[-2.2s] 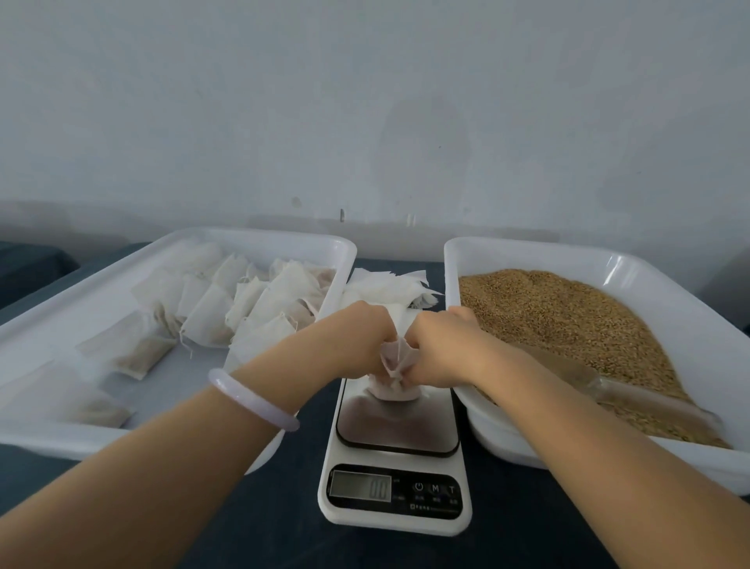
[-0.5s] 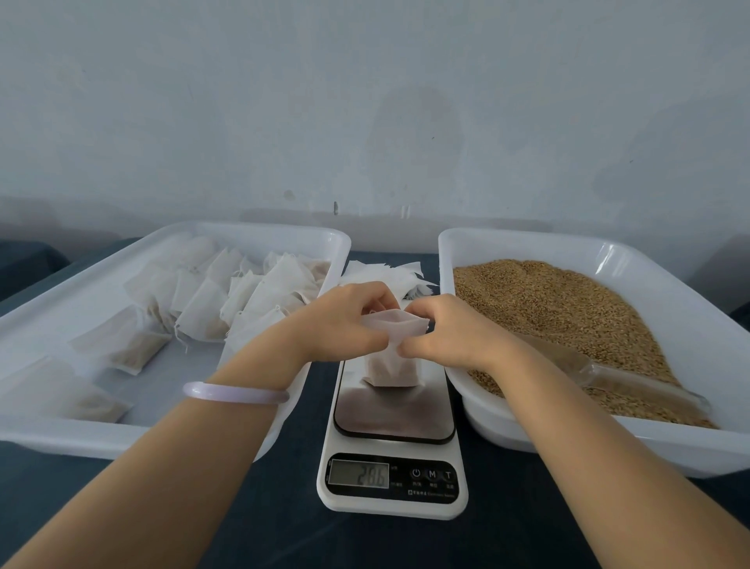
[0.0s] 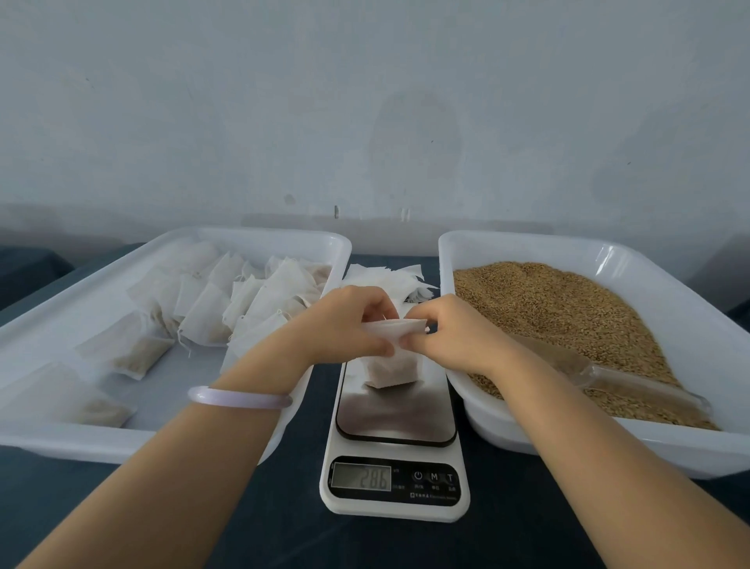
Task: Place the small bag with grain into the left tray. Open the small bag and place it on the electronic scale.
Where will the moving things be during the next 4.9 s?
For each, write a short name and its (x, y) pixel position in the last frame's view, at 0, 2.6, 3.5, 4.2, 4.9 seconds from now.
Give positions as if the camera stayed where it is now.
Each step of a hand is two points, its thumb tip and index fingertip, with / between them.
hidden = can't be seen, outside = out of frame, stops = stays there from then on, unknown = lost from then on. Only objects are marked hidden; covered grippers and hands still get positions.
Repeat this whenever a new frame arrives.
small white grain bag: (391, 353) hidden (140, 345) stops
small white grain bag: hidden hidden hidden (389, 290) (405, 297)
left hand: (393, 349)/(398, 326) (119, 330)/(126, 339) (359, 306)/(364, 314) (387, 308)/(375, 241) (396, 292)/(405, 281)
right hand: (396, 337)/(408, 350) (163, 374)/(161, 359) (377, 328)/(376, 321) (402, 273)/(421, 276) (424, 287)/(423, 282)

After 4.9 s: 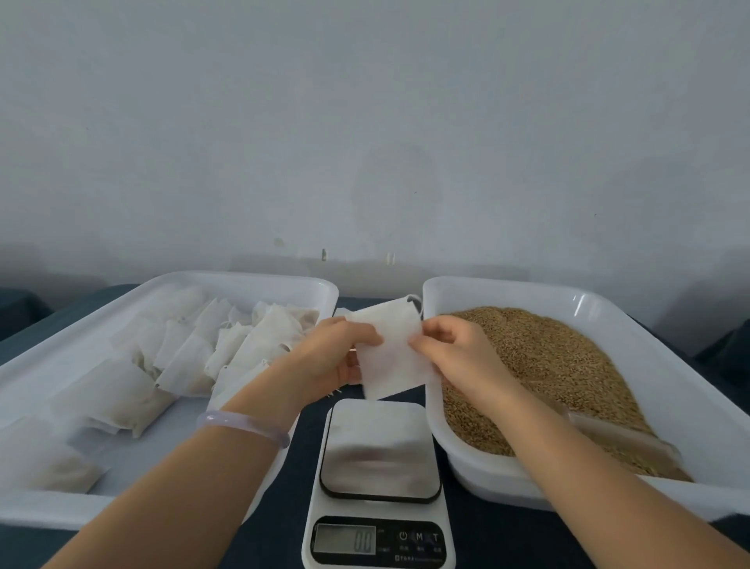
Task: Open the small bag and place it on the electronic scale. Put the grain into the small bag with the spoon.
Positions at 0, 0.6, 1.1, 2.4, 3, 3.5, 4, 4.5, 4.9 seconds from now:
small white grain bag: (390, 347) (384, 370) (385, 382) (381, 391) (409, 354) (471, 349) (467, 351) (489, 357) (504, 362)
clear plastic scoop: (580, 422) (580, 422) (580, 422) (580, 422) (561, 419) (543, 389) (552, 393) (621, 351) (627, 339)
left hand: (381, 343)/(389, 331) (393, 375)/(380, 366) (394, 388)/(392, 368) (427, 412)/(426, 399) (454, 373)/(430, 377) (511, 363)/(493, 351) (512, 370)/(486, 361) (522, 382)/(485, 355) (539, 383)/(496, 361)
right hand: (408, 338)/(407, 333) (398, 355)/(389, 330) (396, 362)/(409, 355) (407, 373)/(414, 405) (592, 448)/(580, 426) (567, 384)/(551, 373) (583, 396)/(566, 377) (671, 356)/(653, 336) (672, 330)/(655, 312)

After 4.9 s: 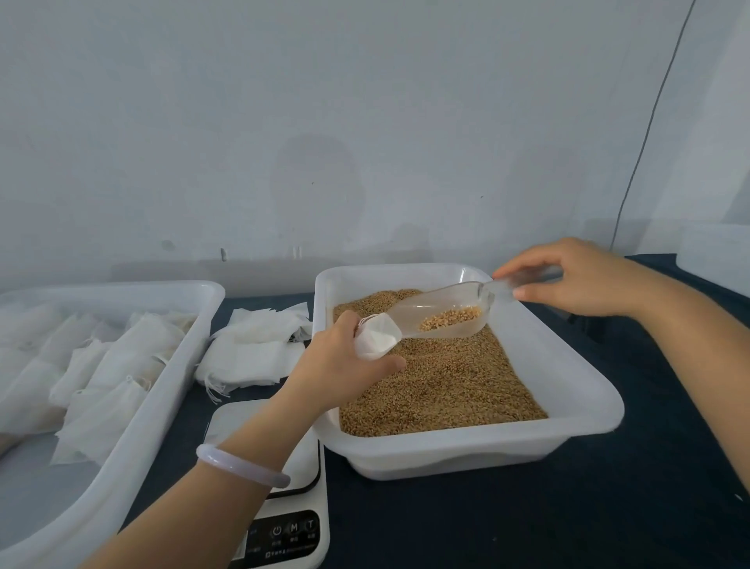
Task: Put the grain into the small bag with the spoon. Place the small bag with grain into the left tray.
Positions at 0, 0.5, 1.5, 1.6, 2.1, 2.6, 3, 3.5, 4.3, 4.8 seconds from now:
small white grain bag: (374, 341) (376, 345) (366, 351) (364, 350) (363, 351) (379, 365) (379, 365) (375, 364) (370, 364) (358, 342)
clear plastic scoop: (465, 305) (460, 309) (491, 286) (485, 324) (454, 353) (465, 290) (451, 286) (446, 287) (422, 384) (421, 385)
left hand: (405, 357)/(366, 341) (412, 362)/(378, 330) (388, 345)/(381, 327) (384, 342)/(377, 325) (381, 346)/(371, 324) (402, 358)/(385, 336) (405, 358)/(387, 337) (401, 349)/(386, 334) (392, 340)/(380, 341) (369, 298)/(355, 315)
right hand: (506, 292)/(488, 279) (499, 290)/(480, 279) (533, 261)/(514, 244) (517, 300)/(497, 286) (488, 340)/(472, 328) (510, 268)/(491, 251) (500, 256)/(472, 239) (496, 259)/(467, 241) (439, 375)/(433, 373) (327, 358)/(336, 334)

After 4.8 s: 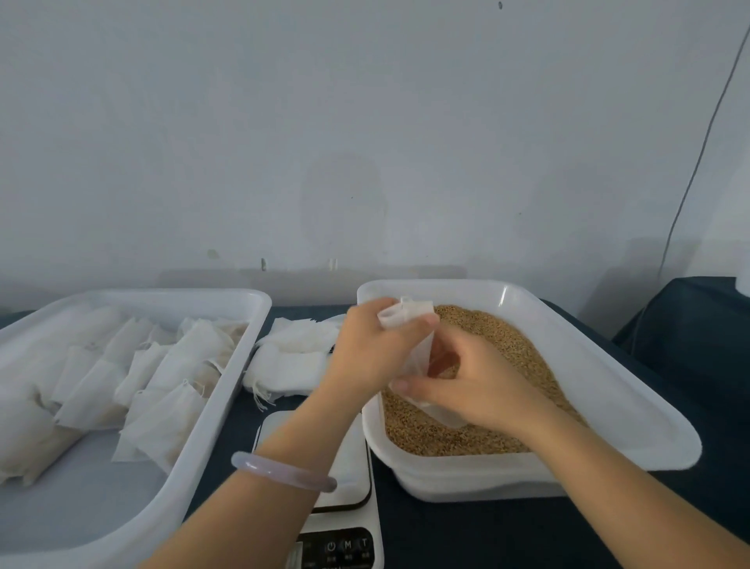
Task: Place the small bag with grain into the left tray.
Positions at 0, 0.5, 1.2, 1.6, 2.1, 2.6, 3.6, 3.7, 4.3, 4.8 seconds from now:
small white grain bag: (416, 358) (316, 354) (308, 422) (308, 429) (308, 433) (309, 421) (307, 429) stops
left hand: (427, 314)/(411, 330) (310, 370)/(307, 363) (298, 416)/(280, 422) (306, 443)/(276, 426) (304, 438)/(277, 428) (311, 434)/(307, 405) (302, 408)/(306, 380) (301, 407)/(306, 380) (299, 414)/(307, 388) (302, 428)/(308, 377)
right hand: (388, 373)/(394, 349) (320, 345)/(338, 378) (313, 428)/(336, 419) (323, 426)/(337, 420) (322, 421)/(334, 418) (309, 436)/(328, 422) (302, 429)/(300, 386) (301, 429)/(299, 387) (301, 428)/(301, 391) (303, 423)/(305, 384)

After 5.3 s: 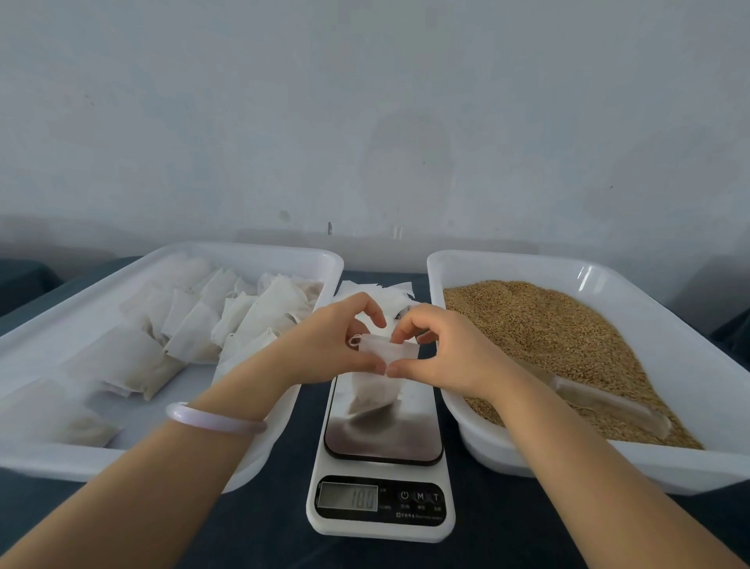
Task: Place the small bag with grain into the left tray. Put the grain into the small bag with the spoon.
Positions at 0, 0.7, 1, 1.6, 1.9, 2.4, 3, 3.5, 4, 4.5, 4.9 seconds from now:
small white grain bag: (379, 374) (389, 340) (391, 340) (375, 326) (376, 325) (377, 328) (379, 330) (462, 319) (503, 329) stops
clear plastic scoop: (557, 385) (557, 385) (557, 385) (550, 359) (612, 327) (555, 340) (582, 351) (628, 321) (636, 290) (633, 282) (637, 284)
left hand: (387, 364)/(381, 328) (400, 395)/(416, 334) (392, 386)/(403, 369) (385, 377)/(402, 344) (388, 370)/(401, 345) (395, 366)/(405, 346) (396, 373)/(399, 352) (464, 357)/(462, 334) (497, 356)/(490, 329) (520, 354)/(501, 327) (522, 354)/(502, 327)
right hand: (379, 373)/(390, 348) (399, 319)/(391, 319) (445, 328)/(429, 306) (586, 369)/(580, 352) (661, 325)/(646, 306) (587, 337)/(577, 323) (627, 358)/(615, 333) (677, 338)/(661, 306) (686, 282)/(673, 253) (686, 262)/(673, 231) (688, 271)/(678, 239)

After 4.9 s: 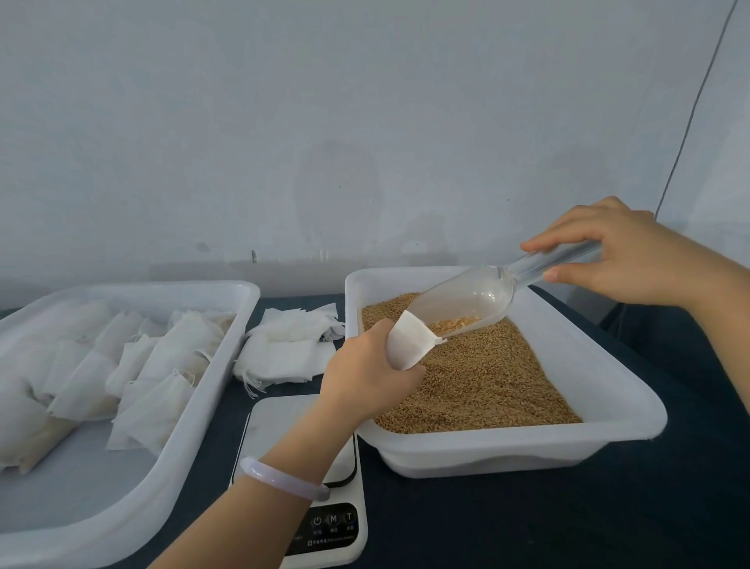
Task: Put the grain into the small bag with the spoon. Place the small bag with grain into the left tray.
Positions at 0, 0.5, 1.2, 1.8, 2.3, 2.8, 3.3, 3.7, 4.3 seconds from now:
small white grain bag: (408, 344) (409, 347) (349, 339) (282, 340) (281, 378) (291, 404) (294, 413) (294, 413) (295, 406)
clear plastic scoop: (493, 289) (493, 294) (470, 358) (406, 400) stops
left hand: (421, 362)/(404, 338) (420, 362)/(402, 344) (368, 309)/(387, 322) (293, 295)/(328, 287) (286, 396)/(266, 404) (273, 400)/(262, 405) (276, 394)/(281, 404) (286, 412)/(279, 409) (288, 392)/(301, 358)
right hand: (534, 273)/(518, 248) (537, 280)/(518, 254) (501, 363)/(488, 341) (299, 352)/(289, 340) (277, 390)/(303, 385) (292, 414)/(321, 398) (302, 410)/(323, 394) (289, 413)/(323, 408) (279, 426)/(285, 372)

